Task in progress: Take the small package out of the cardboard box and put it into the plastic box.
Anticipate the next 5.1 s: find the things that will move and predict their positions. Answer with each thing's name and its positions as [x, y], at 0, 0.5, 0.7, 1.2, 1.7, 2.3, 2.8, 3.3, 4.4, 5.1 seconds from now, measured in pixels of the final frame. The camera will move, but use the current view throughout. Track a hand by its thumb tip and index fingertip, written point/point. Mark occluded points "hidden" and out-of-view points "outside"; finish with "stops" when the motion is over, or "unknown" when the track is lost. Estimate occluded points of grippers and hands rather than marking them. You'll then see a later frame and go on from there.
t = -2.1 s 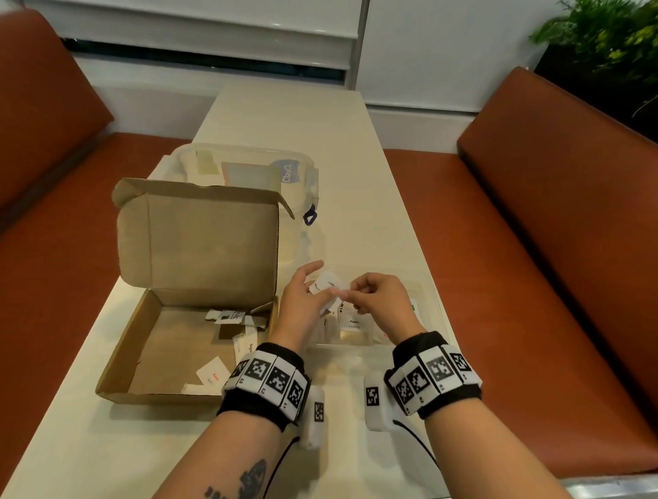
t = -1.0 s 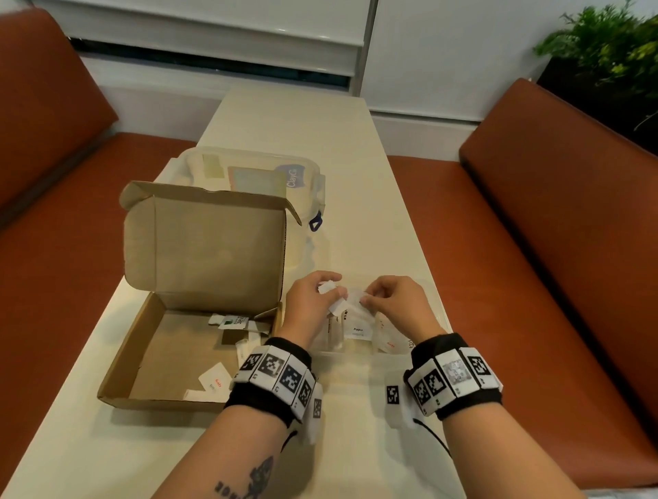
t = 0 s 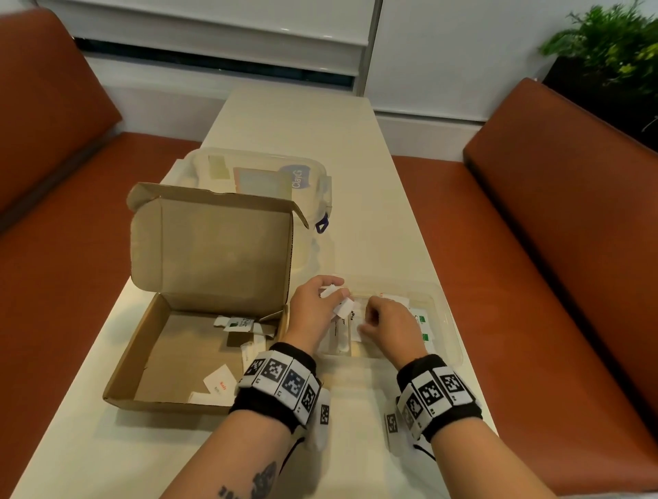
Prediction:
small white pepper packet: [344, 307] [355, 295] [368, 275] [368, 287] [369, 295] [361, 332] [366, 333] [366, 333] hidden hidden
small white salt packet with red print: hidden [339, 310] [343, 309] [349, 313] [347, 315] [341, 301] [350, 306] [377, 299] [393, 330] hidden
left hand: [347, 287]/[345, 280] [344, 291]/[345, 282] [340, 294]/[354, 288] [362, 293]/[363, 289] [358, 291]/[359, 285] [328, 300]/[341, 269] [343, 303]/[351, 265] [368, 297]/[370, 292] [377, 364]/[379, 354] [252, 290]/[248, 298]
right hand: [363, 321]/[369, 322] [366, 295]/[366, 292] [373, 287]/[374, 289] [370, 293]/[373, 286] [374, 295]/[376, 294] [364, 327]/[365, 330] [367, 309]/[373, 314] [382, 285]/[385, 277] [404, 341]/[404, 342] [290, 313]/[298, 317]

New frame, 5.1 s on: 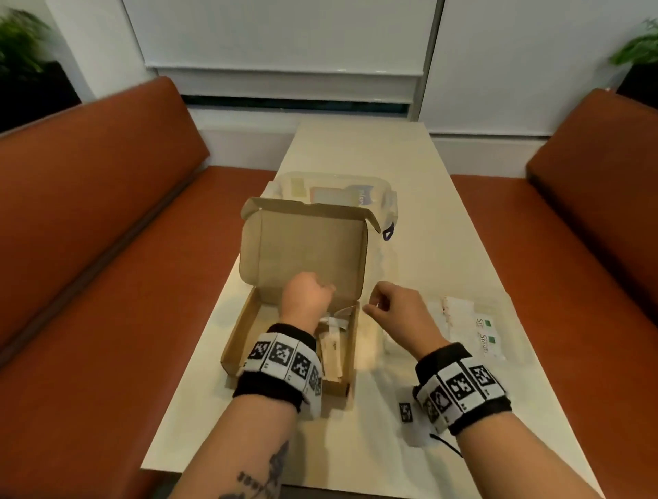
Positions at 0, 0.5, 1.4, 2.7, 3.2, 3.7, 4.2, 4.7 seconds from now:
white salt packet with red print: hidden hidden [338, 323] [308, 297] [307, 287] [326, 278] [384, 287] [429, 280]
white and green Stevia packet: [319, 315] [320, 315] [285, 311] [307, 304] [313, 309] [335, 300] [381, 304] hidden
white sugar stick: hidden hidden [310, 348] [324, 288] [340, 281] [376, 274] [476, 264] [512, 269]
white sugar stick: hidden hidden hidden hidden hidden [352, 286] [437, 280] [467, 285]
left hand: [333, 284]/[328, 291] [331, 323]/[303, 310] [290, 324]/[282, 319] [322, 308]/[327, 295] [320, 298]/[326, 292] [341, 289]/[350, 283] [385, 300]/[399, 292] [429, 277]/[435, 288]
right hand: [365, 305]/[373, 308] [344, 349]/[335, 341] [301, 379]/[327, 325] [323, 289]/[319, 296] [325, 287]/[326, 285] [358, 277]/[357, 281] [452, 261]/[452, 268] [485, 267]/[480, 269]

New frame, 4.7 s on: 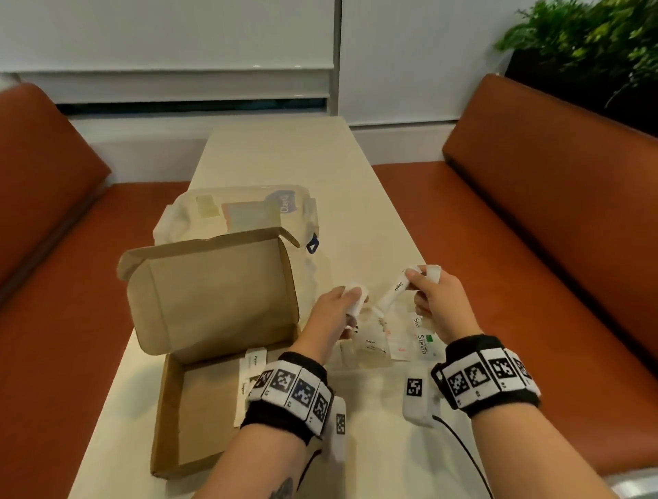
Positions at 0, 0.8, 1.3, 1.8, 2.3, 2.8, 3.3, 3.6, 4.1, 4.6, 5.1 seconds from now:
white salt packet with red print: [356, 296] [379, 288] [364, 290] [318, 277] [317, 276] [319, 284] [332, 296] [325, 301] [322, 287] [328, 307] [316, 297]
white sugar stick: [433, 275] [406, 322] [396, 313] [342, 312] [345, 311] [340, 339] [340, 339] [340, 339] [340, 339] [340, 339] hidden
white sugar stick: [396, 291] [390, 289] [377, 293] [372, 293] [366, 294] [361, 294] [345, 282] [348, 275] [345, 281] [357, 276] [340, 328]
left hand: [357, 291]/[365, 300] [383, 279]/[379, 288] [365, 283]/[363, 296] [319, 273]/[331, 276] [316, 273]/[328, 274] [310, 283]/[330, 258] [338, 276]/[349, 277] [327, 282]/[338, 284] [328, 275]/[331, 272] [337, 285]/[339, 286] [306, 285]/[310, 271]
right hand: [410, 270]/[406, 273] [385, 283]/[384, 287] [371, 287]/[374, 293] [331, 324]/[343, 315] [343, 326]/[342, 317] [352, 305]/[350, 295] [349, 283]/[348, 286] [361, 263]/[363, 261] [359, 288]/[357, 282] [375, 262]/[383, 254] [343, 317]/[347, 317]

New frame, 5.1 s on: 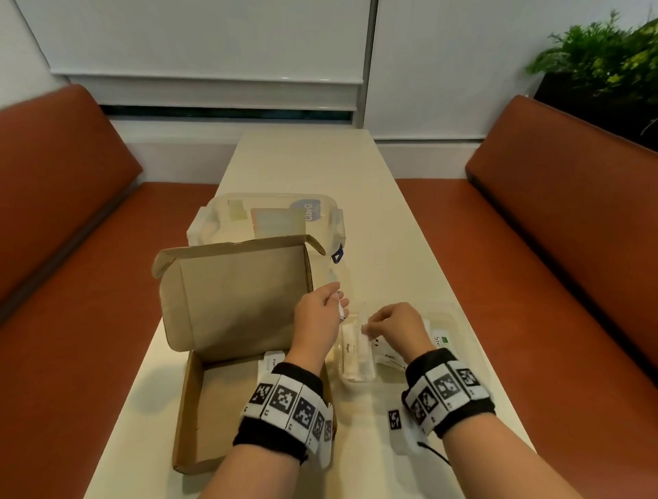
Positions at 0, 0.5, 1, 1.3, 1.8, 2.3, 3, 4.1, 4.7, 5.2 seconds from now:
white salt packet with red print: [340, 307] [341, 300] [369, 306] [400, 316] [420, 326] [423, 321] [422, 312] [422, 365] stops
white and green Stevia packet: hidden hidden [361, 308] [385, 302] [390, 304] [408, 329] [399, 319] [398, 324] [447, 357] [446, 355]
white sugar stick: [364, 340] [355, 349] [365, 359] hidden hidden hidden hidden hidden hidden hidden
left hand: [331, 294]/[336, 281] [348, 301]/[339, 269] [385, 308]/[372, 287] [388, 309]/[385, 297] [384, 301]/[384, 300] [409, 315]/[416, 311] [387, 311]/[392, 302] [383, 310]/[392, 305] [415, 392]/[413, 379] [407, 387]/[412, 376]
right hand: [365, 329]/[369, 330] [356, 347]/[357, 343] [383, 300]/[382, 304] [409, 306]/[409, 307] [427, 329]/[429, 324] [418, 307]/[418, 296] [430, 309]/[433, 311] [414, 304]/[413, 299] [459, 342]/[449, 344] [448, 345]/[440, 348]

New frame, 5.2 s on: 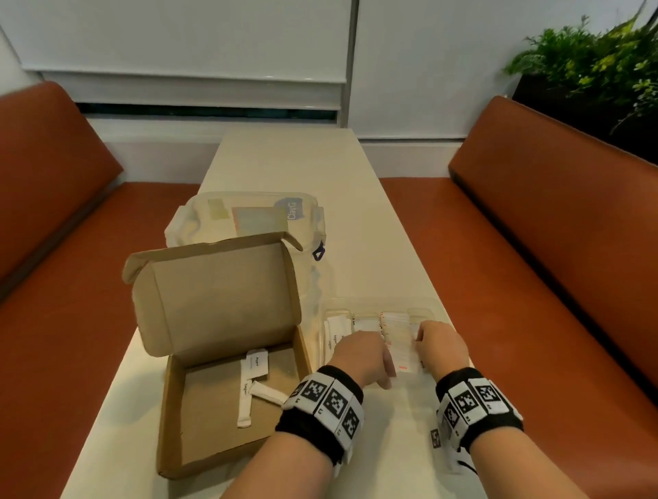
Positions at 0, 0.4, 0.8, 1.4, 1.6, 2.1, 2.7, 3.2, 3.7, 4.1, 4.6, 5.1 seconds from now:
white sugar stick: [268, 393] [268, 393] [268, 393] [268, 393] [268, 393] [268, 365] [378, 291] [378, 280] [375, 281] [357, 318] [340, 333] [347, 352]
white sugar stick: [245, 395] hidden hidden hidden hidden [246, 347] [353, 270] [350, 274] [336, 264] [331, 271] [325, 274] [341, 286]
small white pepper packet: [257, 363] [258, 361] [259, 358] [264, 339] hidden hidden hidden [419, 268] [422, 286] hidden hidden hidden
left hand: [387, 381]/[392, 369] [324, 314]/[320, 320] [245, 378]/[238, 374] [241, 376]/[235, 375] [238, 378]/[233, 374] [254, 340]/[247, 338] [372, 263]/[370, 284] [360, 274]/[360, 278] [356, 270]/[353, 265] [347, 275]/[346, 275] [334, 275]/[338, 281] [334, 279]/[347, 281]
right hand: [427, 339]/[420, 343] [373, 308]/[372, 314] [265, 354]/[259, 351] [262, 346]/[264, 338] [269, 364]/[268, 344] [273, 370]/[279, 364] [376, 293]/[374, 283] [395, 268]/[391, 265] [388, 295]/[391, 290] [359, 314]/[362, 324] [344, 329]/[342, 327] [343, 285]/[347, 299]

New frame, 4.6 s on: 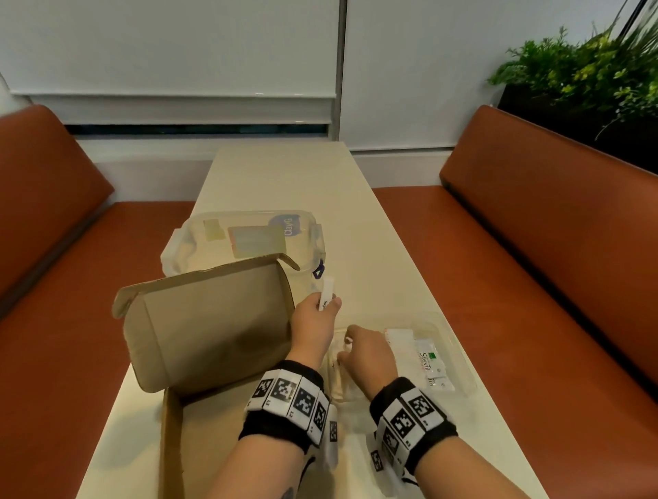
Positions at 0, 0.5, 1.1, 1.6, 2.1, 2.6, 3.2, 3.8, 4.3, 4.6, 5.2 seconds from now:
white sugar stick: [344, 355] [352, 375] hidden hidden hidden hidden hidden hidden hidden hidden hidden
white sugar stick: [326, 294] [343, 306] [354, 353] [350, 373] hidden hidden hidden hidden hidden hidden hidden
small white pepper packet: hidden hidden hidden hidden [392, 326] [402, 313] [382, 364] [391, 344] [399, 343] [383, 375] [370, 370]
left hand: [335, 295]/[339, 300] [336, 298]/[348, 300] [328, 313]/[329, 305] [333, 312]/[338, 315] [375, 322]/[378, 316] [393, 319]/[384, 311] [343, 331]/[348, 314] [372, 369]/[377, 343] [370, 348]/[370, 342] [354, 334]/[362, 318] [330, 332]/[329, 325]
right hand: [348, 349]/[345, 347] [345, 305]/[350, 319] [354, 340]/[360, 354] [360, 313]/[351, 341] [409, 326]/[399, 306] [399, 325]/[402, 324] [383, 367]/[383, 364] [396, 338]/[396, 340] [400, 336]/[400, 338] [385, 369]/[382, 369] [375, 360]/[372, 364]

